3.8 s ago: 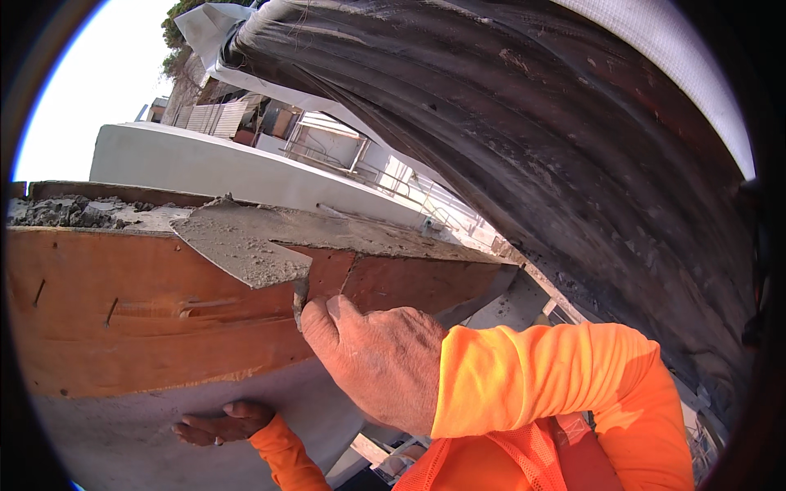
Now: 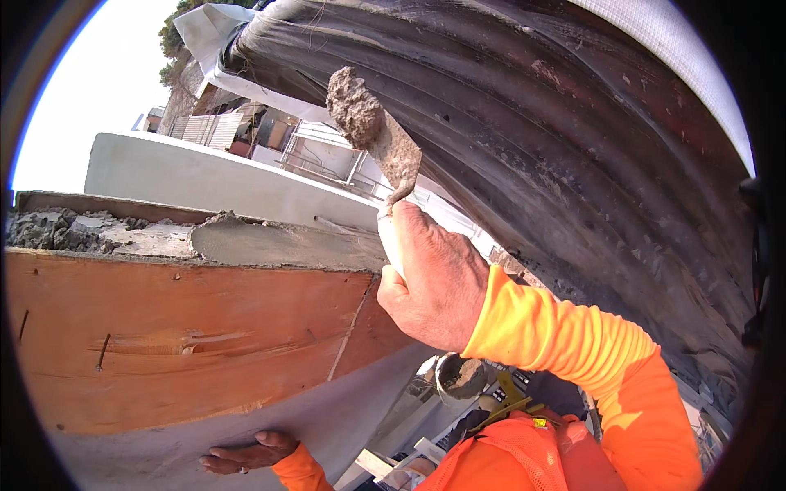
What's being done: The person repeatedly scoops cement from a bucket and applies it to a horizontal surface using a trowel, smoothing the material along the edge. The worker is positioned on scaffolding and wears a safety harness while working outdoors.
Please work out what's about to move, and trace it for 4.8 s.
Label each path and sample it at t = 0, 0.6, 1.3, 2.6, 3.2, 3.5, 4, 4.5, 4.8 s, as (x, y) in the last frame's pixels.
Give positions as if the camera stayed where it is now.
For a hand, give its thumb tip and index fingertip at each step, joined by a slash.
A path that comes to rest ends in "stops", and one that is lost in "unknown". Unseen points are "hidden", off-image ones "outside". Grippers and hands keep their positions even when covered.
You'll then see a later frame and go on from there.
metal trowel with wooden handle: (395, 160) (301, 257) (274, 195) (341, 212) (209, 190) outside (345, 171) (290, 249) (369, 315)
right hand: (397, 261)/(396, 225) (391, 380)/(355, 328) (268, 219)/(288, 232) (361, 221)/(368, 232) (249, 163)/(258, 194) (276, 109)/(285, 74) (389, 184)/(387, 190) (328, 242)/(351, 262) (420, 283)/(431, 301)

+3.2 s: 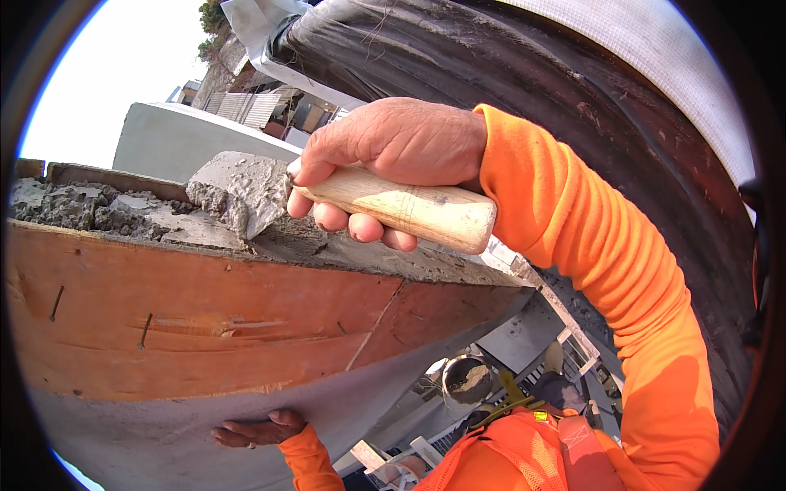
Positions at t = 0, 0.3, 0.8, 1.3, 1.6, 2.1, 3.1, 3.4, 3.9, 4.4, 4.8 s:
metal trowel with wooden handle: (268, 191) (421, 28) (391, 181) (331, 248) (400, 318) (382, 247) (476, 371) (593, 344) (616, 368) (579, 359) (544, 367)
left hand: (270, 415)/(223, 423) (270, 416)/(223, 423) (269, 415)/(223, 422) (269, 414)/(224, 424) (269, 415)/(224, 425) (269, 416)/(223, 425) (267, 413)/(223, 422) (267, 409)/(221, 419) (271, 399)/(223, 403) (367, 439)/(351, 431) (485, 463)/(479, 462)
right hand: (310, 172)/(313, 200) (344, 131)/(351, 92) (432, 199)/(427, 202) (368, 246)/(386, 266) (449, 297)/(456, 313) (406, 244)/(420, 256) (522, 364)/(527, 367) (597, 357)/(605, 349) (613, 388)/(626, 379) (585, 378)/(594, 370) (553, 357)/(560, 340)

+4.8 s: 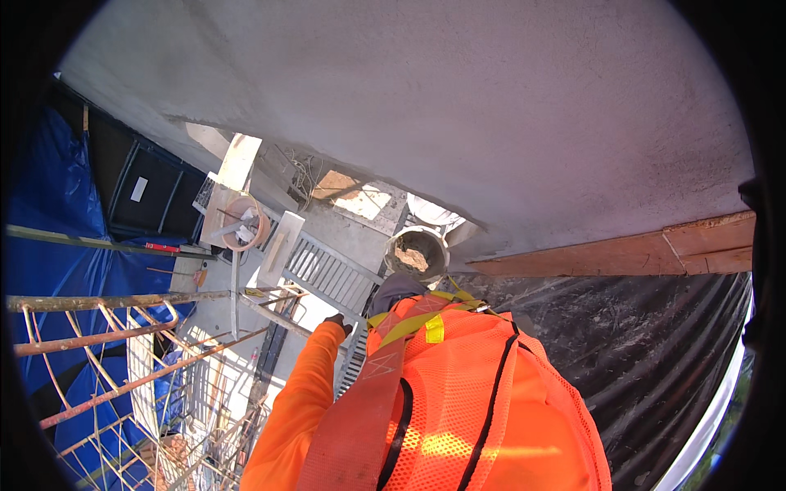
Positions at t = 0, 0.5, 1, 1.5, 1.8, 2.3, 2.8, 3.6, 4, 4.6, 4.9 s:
metal trowel with wooden handle: (505, 342) (488, 305) (461, 331) (425, 319) (416, 317) (430, 276) (423, 282) (416, 281) (471, 315) (604, 335) (643, 320)
cement-stained white bucket: (416, 255) (416, 255) (416, 255) (416, 255) (416, 255) (424, 268) (433, 276) (407, 258) (461, 270) stops
left hand: (351, 327)/(340, 317) (354, 276)/(345, 265) (371, 264)/(369, 253) (370, 251)/(367, 235) (381, 233)/(379, 213) (406, 240)/(407, 235) (415, 256)/(416, 249) (408, 224)/(401, 219) (438, 259)/(449, 251) unknown
right hand: (519, 348)/(527, 346) (497, 324)/(503, 320) (453, 340)/(452, 345) (416, 324)/(414, 328) (404, 325)/(406, 329) (424, 285)/(424, 285) (413, 293)/(414, 294) (414, 299)/(414, 299) (460, 337)/(462, 336) (588, 354)/(586, 354) (630, 342)/(628, 338)

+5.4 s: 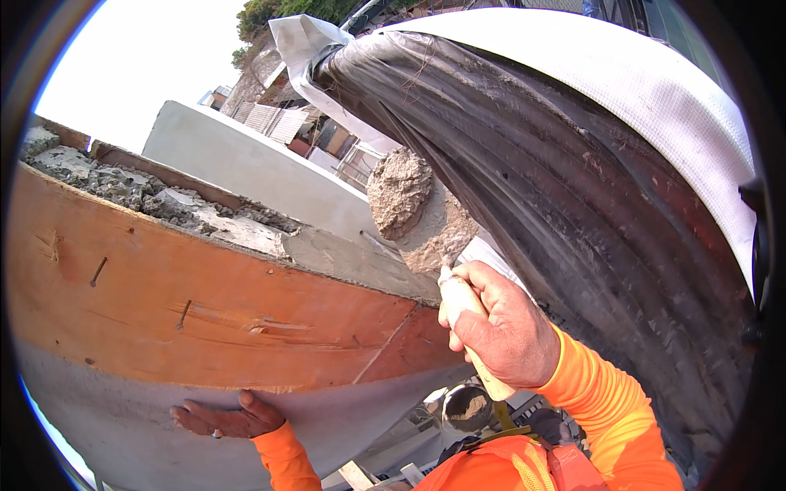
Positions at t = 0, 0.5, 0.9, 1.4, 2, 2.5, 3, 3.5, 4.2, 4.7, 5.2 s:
metal trowel with wooden handle: (436, 239) (288, 234) (302, 295) (364, 210) (367, 250) (474, 119) (306, 306) (325, 229) (414, 263) (327, 258) (338, 257)
right hand: (457, 318)/(449, 296) (354, 353)/(337, 304) (366, 405)/(347, 346) (379, 248)/(388, 242) (403, 325)/(405, 294) (411, 277)/(425, 204) (370, 412)/(354, 356) (361, 216)/(379, 245) (429, 254)/(446, 277) (354, 246)/(388, 275) (363, 245)/(388, 266)

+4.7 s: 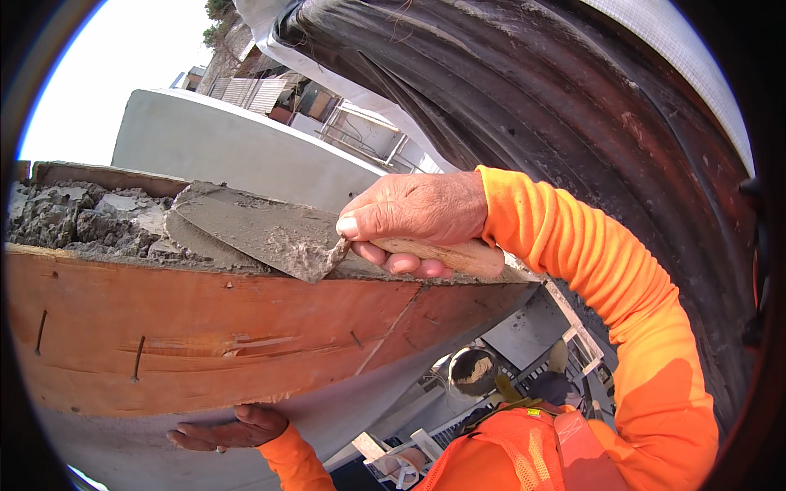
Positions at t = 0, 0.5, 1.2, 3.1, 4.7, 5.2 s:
metal trowel with wooden handle: (307, 247) (322, 240) (399, 249) (558, 479) (484, 381) (484, 370)
left hand: (239, 409)/(177, 425) (236, 407)/(177, 426) (233, 403)/(176, 425) (280, 381)/(224, 382) unknown
right hand: (340, 228)/(386, 260) (351, 222)/(385, 244) (416, 239)/(442, 264) (525, 484)/(528, 482) (490, 390)/(492, 388) (479, 382)/(481, 383)

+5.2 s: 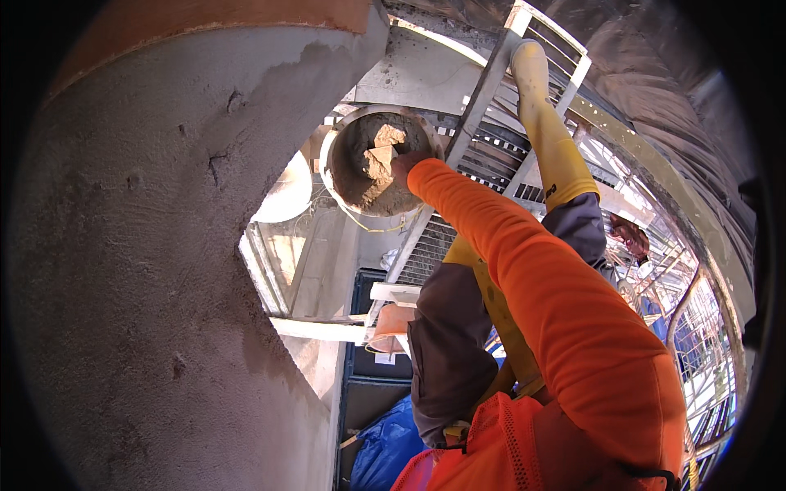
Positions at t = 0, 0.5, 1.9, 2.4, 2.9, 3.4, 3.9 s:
metal trowel with wooden handle: (393, 152) (406, 185) hidden hidden hidden hidden hidden
right hand: (400, 176)/(404, 175) (441, 193)/(430, 182) unknown

